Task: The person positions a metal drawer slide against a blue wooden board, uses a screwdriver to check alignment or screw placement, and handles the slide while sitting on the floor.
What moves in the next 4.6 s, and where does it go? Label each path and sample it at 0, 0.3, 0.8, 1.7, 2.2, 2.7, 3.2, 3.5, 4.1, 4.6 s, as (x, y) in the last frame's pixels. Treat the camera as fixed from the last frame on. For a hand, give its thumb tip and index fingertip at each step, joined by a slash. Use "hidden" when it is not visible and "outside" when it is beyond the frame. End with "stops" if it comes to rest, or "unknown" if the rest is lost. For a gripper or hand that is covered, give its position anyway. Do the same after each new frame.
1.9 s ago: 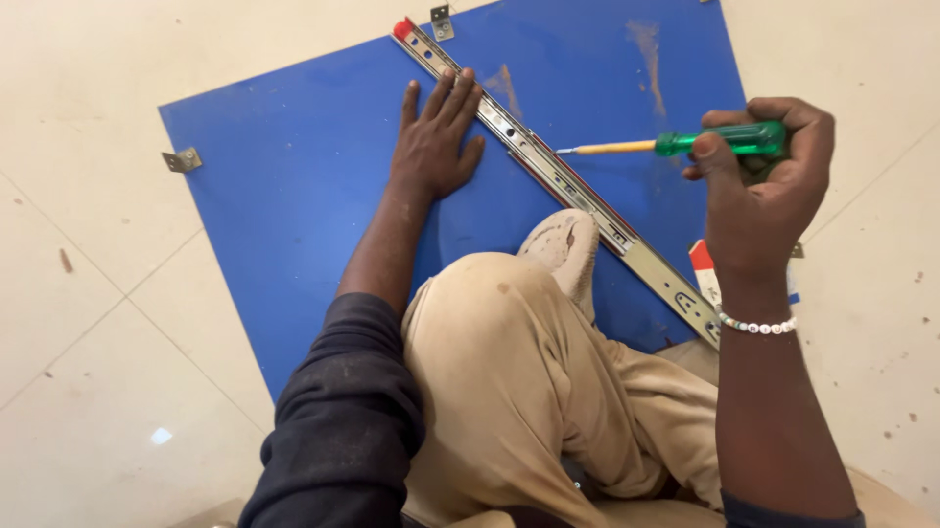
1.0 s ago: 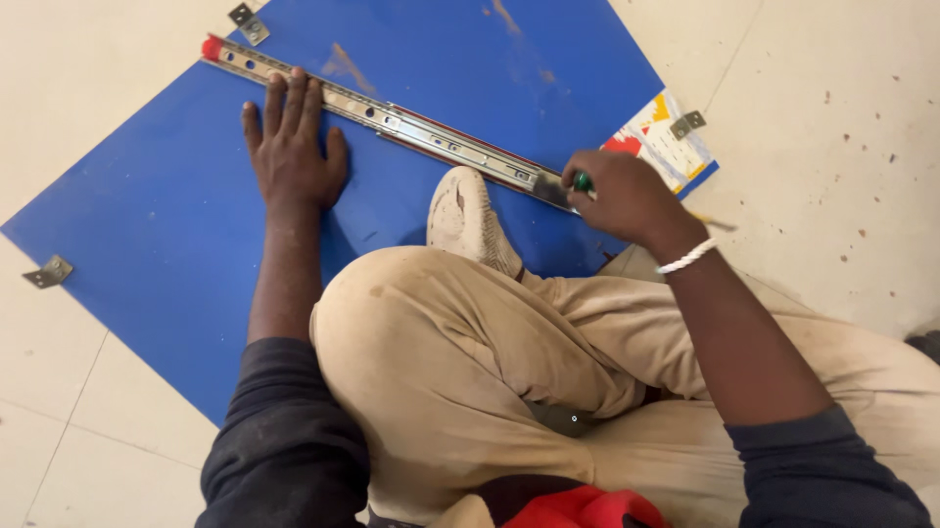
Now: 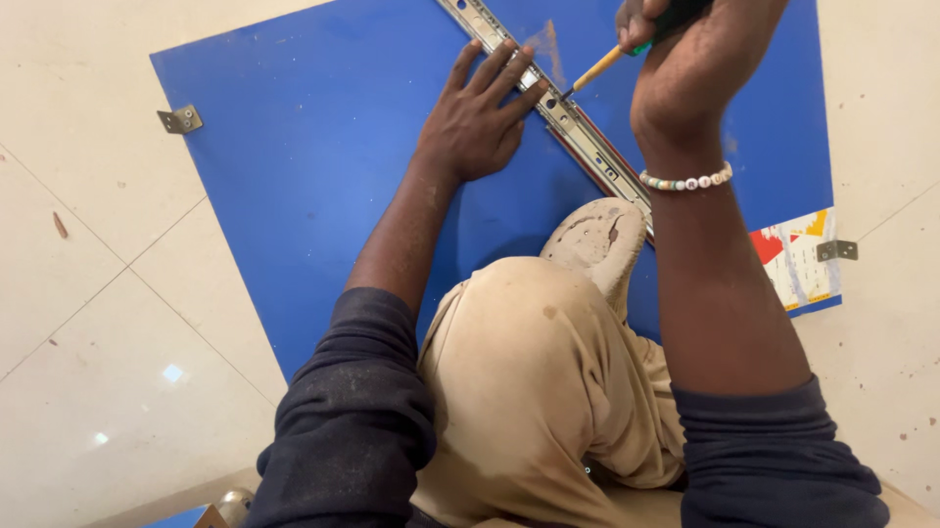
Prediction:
green-handled screwdriver: (632, 44) (618, 43) (608, 44) (586, 78) (578, 34) (589, 29) (584, 21) (604, 53) (619, 46) outside
metal drawer slide: (590, 147) (589, 142) (586, 138) (586, 149) (595, 158) (595, 158) (595, 158) (603, 158) (601, 159) (649, 200)
left hand: (517, 117)/(541, 79) (519, 124)/(546, 81) (524, 123)/(556, 85) (522, 132)/(549, 87) (603, 62)/(604, 9) (616, 26)/outside (609, 34)/outside (547, 74)/(560, 61) (556, 86)/(546, 68) (786, 128)/(755, 124)
right hand: outside/(672, 15) outside/(649, 11) outside/(635, 24) outside/(635, 48) unknown

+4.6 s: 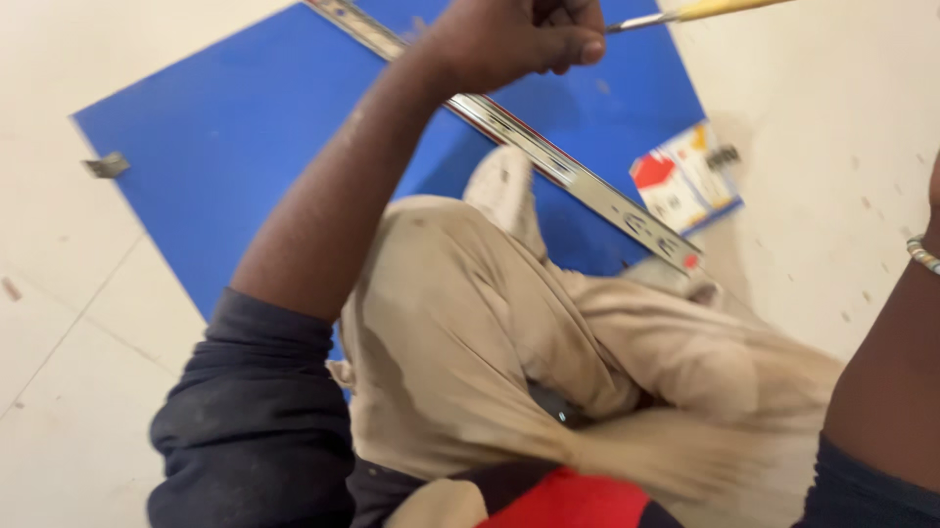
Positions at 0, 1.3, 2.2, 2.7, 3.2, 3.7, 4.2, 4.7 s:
green-handled screwdriver: (727, 6) (775, 220) (775, 220) (768, 219) (767, 219) (744, 225) (738, 234) (753, 244)
metal drawer slide: (514, 139) (562, 141) (683, 151) stops
left hand: (594, 48)/(574, 52) (549, 134)/(552, 129) (608, 159)/(601, 128) (724, 236)/(724, 218) (726, 235)/(726, 220) (724, 239)/(722, 227) (717, 249)/(716, 233) (696, 232)/(703, 218)
right hand: (850, 42)/(878, 19) (859, 165)/(805, 193) (865, 171)/(810, 205) (834, 175)/(789, 209) (826, 178)/(788, 212) (825, 185)/(787, 206) (817, 196)/(772, 225) (830, 204)/(789, 231)

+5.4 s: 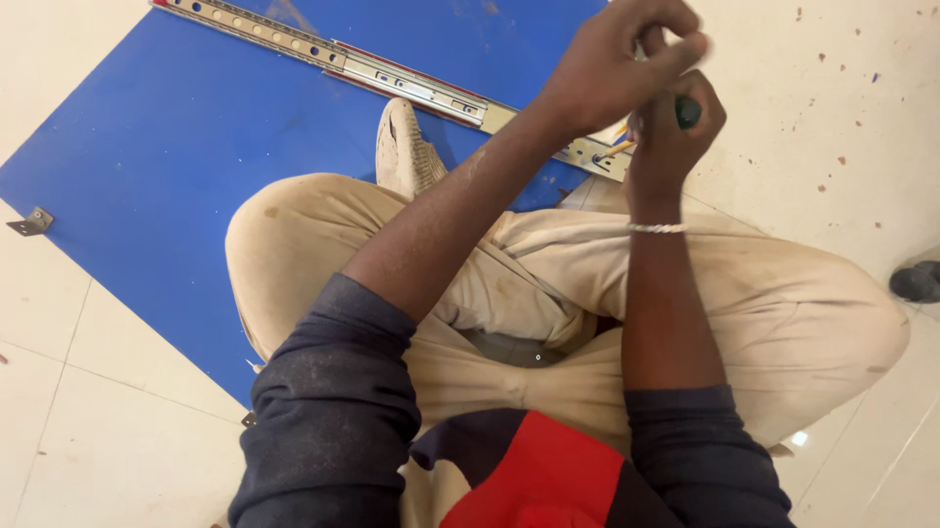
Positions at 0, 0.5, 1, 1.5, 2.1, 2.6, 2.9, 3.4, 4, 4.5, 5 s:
green-handled screwdriver: (654, 129) hidden hidden hidden hidden (652, 114) (653, 127) (681, 131) (668, 133) (653, 134) (642, 133)
left hand: (691, 56)/(682, 35) (703, 109)/(688, 51) (701, 125)/(681, 47) (716, 133)/(673, 57) (720, 107)/(658, 83) (664, 133)/(663, 103) (658, 127)/(659, 106) (665, 144)/(659, 123) (662, 154)/(656, 122) (656, 146)/(646, 128) (652, 153)/(639, 127)
right hand: (660, 74)/(655, 101) (668, 79)/(664, 109) (665, 84)/(660, 122) (697, 93)/(678, 111) (658, 108)/(647, 119) (687, 51)/(706, 55) (673, 95)/(703, 90) (672, 120)/(696, 107) (752, 72)/(703, 118) (716, 74)/(676, 131) (744, 67)/(696, 113)

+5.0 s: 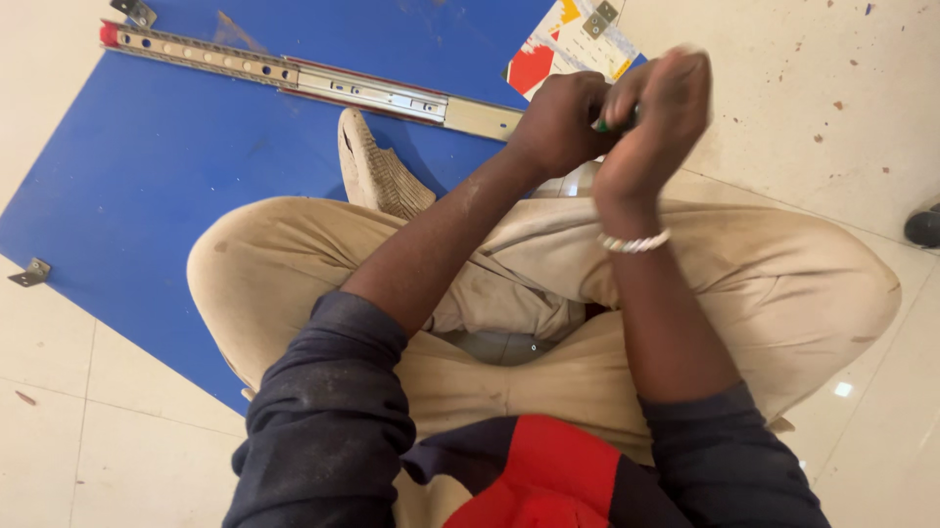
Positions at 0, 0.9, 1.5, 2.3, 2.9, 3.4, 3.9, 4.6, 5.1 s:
green-handled screwdriver: (604, 125) (612, 123) (618, 122) (631, 100) (788, 18) (712, 116) (684, 157) (674, 177) (646, 171)
metal drawer slide: (360, 91) (360, 91) (360, 91) (358, 108) (360, 99) (412, 109) (401, 95) (395, 96) (392, 100)
left hand: (623, 141)/(607, 116) (621, 151)/(609, 123) (626, 145)/(609, 107) (584, 143)/(576, 134) (517, 60)/(525, 79) (565, 161)/(568, 131) (303, 13)/(301, 8) (331, 61)/(316, 70) (299, 95)/(285, 93)
right hand: (683, 49)/(646, 100) (647, 63)/(633, 116) (619, 138)/(615, 126) (633, 92)/(658, 57) outside (700, 32)/outside (573, 184)/(572, 123) (553, 170)/(565, 117) (579, 133)/(591, 129)

